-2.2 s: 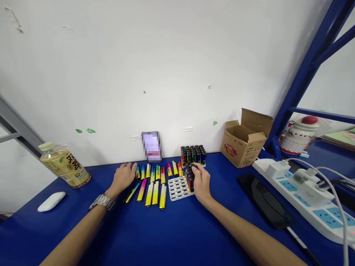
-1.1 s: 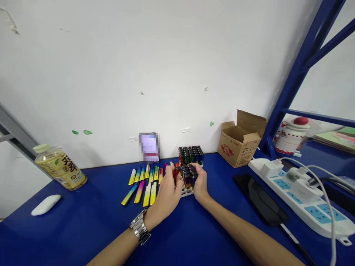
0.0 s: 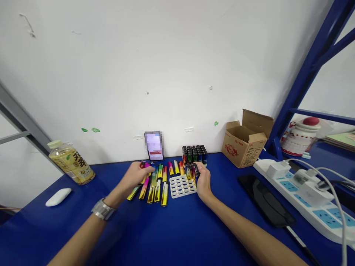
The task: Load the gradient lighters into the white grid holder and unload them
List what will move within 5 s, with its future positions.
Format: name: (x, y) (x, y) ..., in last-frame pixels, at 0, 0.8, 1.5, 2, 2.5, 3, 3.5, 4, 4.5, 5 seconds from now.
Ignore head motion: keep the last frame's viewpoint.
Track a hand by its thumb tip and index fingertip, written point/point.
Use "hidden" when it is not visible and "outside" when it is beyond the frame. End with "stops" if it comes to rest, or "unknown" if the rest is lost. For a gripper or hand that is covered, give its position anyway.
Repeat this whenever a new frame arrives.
white grid holder: (183, 186) (183, 186) (183, 186) (183, 186) (183, 186) (183, 186) (183, 186) (183, 186) (174, 174) (184, 183)
pair of red and pink gradient lighters: (145, 166) (117, 174) (125, 180) (127, 177) stops
pair of blue and silver gradient lighters: hidden hidden hidden hidden hidden (184, 170) (156, 168) (151, 174) stops
bunch of gradient lighters: (192, 172) (192, 172) (192, 172) (192, 172) (192, 172) (192, 172) (192, 173) (190, 172) (191, 168) (172, 158)
left hand: (155, 168)/(148, 172) (118, 172)/(115, 175) (135, 174)/(126, 181) (125, 169)/(123, 172) unknown
right hand: (200, 166)/(191, 167) (198, 166)/(191, 167) (197, 166)/(190, 168) (197, 166)/(191, 168) (197, 166)/(190, 168) (197, 166)/(190, 167) (195, 167)/(189, 167) (194, 168)/(190, 167) (186, 171)/(186, 167) (173, 165)/(171, 164)

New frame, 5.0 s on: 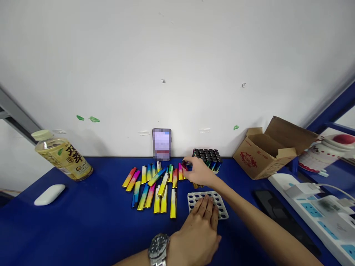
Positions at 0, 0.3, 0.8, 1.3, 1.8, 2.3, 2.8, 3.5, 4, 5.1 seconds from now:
white grid holder: (207, 205) (206, 206) (206, 206) (205, 208) (200, 208) (200, 209) (200, 209) (198, 210) (201, 209) (201, 206)
bunch of gradient lighters: (187, 167) (175, 171) (177, 175) hidden hidden hidden hidden hidden hidden hidden
magenta gradient lighter: hidden hidden hidden (209, 183) (211, 179) (206, 184) (209, 181) (186, 193) stops
silver-yellow gradient lighter: hidden hidden (213, 191) (213, 191) (213, 191) (213, 191) (213, 191) (213, 191) hidden (212, 179)
left hand: (221, 234)/(218, 207) (224, 238)/(218, 209) (224, 239)/(218, 209) (217, 236)/(216, 210) (199, 231)/(212, 210) (201, 230)/(211, 209) (202, 231)/(211, 211) (203, 234)/(213, 224) (203, 237)/(212, 223) (207, 237)/(213, 222)
right hand: (185, 172)/(183, 171) (173, 175)/(175, 170) (173, 171)/(172, 164) (215, 182)/(208, 180) (216, 183)/(212, 183) (195, 179)/(209, 190) (206, 169)/(209, 188) (183, 192)/(182, 198) (196, 183)/(194, 189) (205, 179)/(214, 189)

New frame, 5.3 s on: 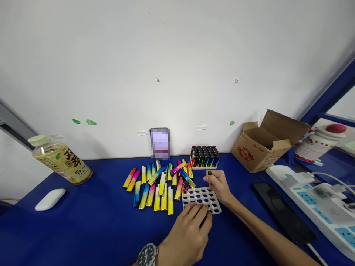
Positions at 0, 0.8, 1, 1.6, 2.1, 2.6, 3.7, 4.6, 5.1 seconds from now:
silver-yellow gradient lighter: (209, 175) (200, 192) (192, 191) (188, 192) stops
green gradient lighter: hidden hidden hidden hidden hidden hidden (161, 178) (178, 187) (187, 192)
blue gradient lighter: (187, 179) (187, 179) (187, 179) (187, 179) (187, 179) (189, 179) (210, 172) stops
left hand: (207, 229)/(213, 214) (209, 231)/(213, 215) (210, 231)/(213, 215) (208, 232)/(214, 216) (208, 231)/(213, 215) (170, 181)/(171, 188) (161, 170)/(159, 187) unknown
right hand: (204, 176)/(214, 185) (193, 190)/(196, 197) (188, 194)/(189, 194) (183, 193)/(190, 196) (181, 194)/(193, 197) (191, 173)/(196, 180) (209, 158)/(204, 174) (209, 162)/(210, 177) (209, 159)/(204, 169)

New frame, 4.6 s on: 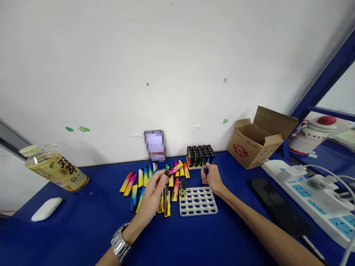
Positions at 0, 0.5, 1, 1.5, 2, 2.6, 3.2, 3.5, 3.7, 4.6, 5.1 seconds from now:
green gradient lighter: (171, 189) (181, 193) stops
blue gradient lighter: (206, 171) (204, 170) (190, 196) (183, 198) (182, 202) (181, 199) stops
silver-yellow gradient lighter: (168, 202) (168, 202) (168, 202) (168, 201) (166, 193) (162, 181) (158, 184) (158, 186) (159, 187) (157, 182) (174, 202)
pink gradient lighter: (175, 169) (175, 169) (175, 169) (175, 169) (175, 169) (172, 173) (203, 169) stops
right hand: (204, 161)/(206, 176) (203, 158)/(199, 169) (189, 193)/(192, 193) (185, 198)/(193, 203) (183, 207)/(196, 207) (178, 171)/(175, 170) (201, 161)/(200, 173) (202, 158)/(203, 176) stops

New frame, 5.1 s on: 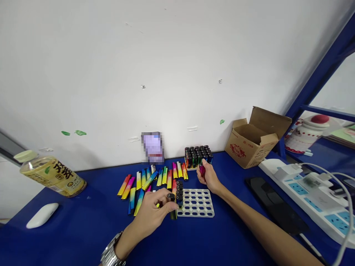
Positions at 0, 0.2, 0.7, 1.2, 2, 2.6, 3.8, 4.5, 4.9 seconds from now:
silver-yellow gradient lighter: (172, 204) (177, 203) (178, 205) (179, 206) (179, 209) stops
pink gradient lighter: (202, 171) (199, 173) (185, 184) (187, 187) stops
silver-yellow gradient lighter: hidden (159, 195) (159, 195) (159, 195) (160, 195) (163, 192) (158, 187) (193, 190) (189, 190)
red gradient lighter: (184, 171) (184, 171) (184, 171) (184, 171) (194, 176) (197, 169) (206, 172) stops
left hand: (178, 200)/(172, 208) (179, 203)/(177, 209) (183, 206)/(176, 213) (181, 207)/(179, 213) (164, 188)/(160, 198) (163, 193)/(162, 199) (162, 183)/(153, 200) (193, 186)/(192, 187) (191, 188)/(187, 193)
right hand: (201, 159)/(200, 176) (200, 161)/(195, 169) (185, 174)/(186, 183) (186, 183)/(192, 193) (189, 178)/(193, 175) (194, 171)/(191, 169) (203, 159)/(205, 178) (202, 159)/(203, 179) (202, 159)/(202, 179)

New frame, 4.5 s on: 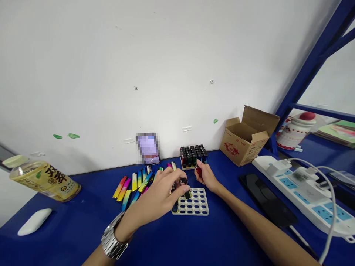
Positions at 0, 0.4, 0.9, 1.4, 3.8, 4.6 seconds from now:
silver-yellow gradient lighter: (185, 188) (183, 189) (175, 192) (175, 192) (175, 192) hidden
red gradient lighter: (199, 171) (199, 172) (194, 188) (184, 192) (172, 198) hidden
yellow gradient lighter: hidden hidden hidden (165, 193) hidden (175, 202)
silver gradient lighter: (174, 167) (174, 167) (174, 167) (174, 167) (184, 167) (195, 168)
left hand: (187, 185)/(186, 186) (186, 187)/(182, 192) (166, 176)/(166, 183) (166, 196)/(164, 199) unknown
right hand: (197, 159)/(198, 178) (196, 159)/(197, 178) (187, 181)/(193, 186) (184, 192)/(191, 198) (181, 169)/(183, 172) (194, 159)/(196, 172)

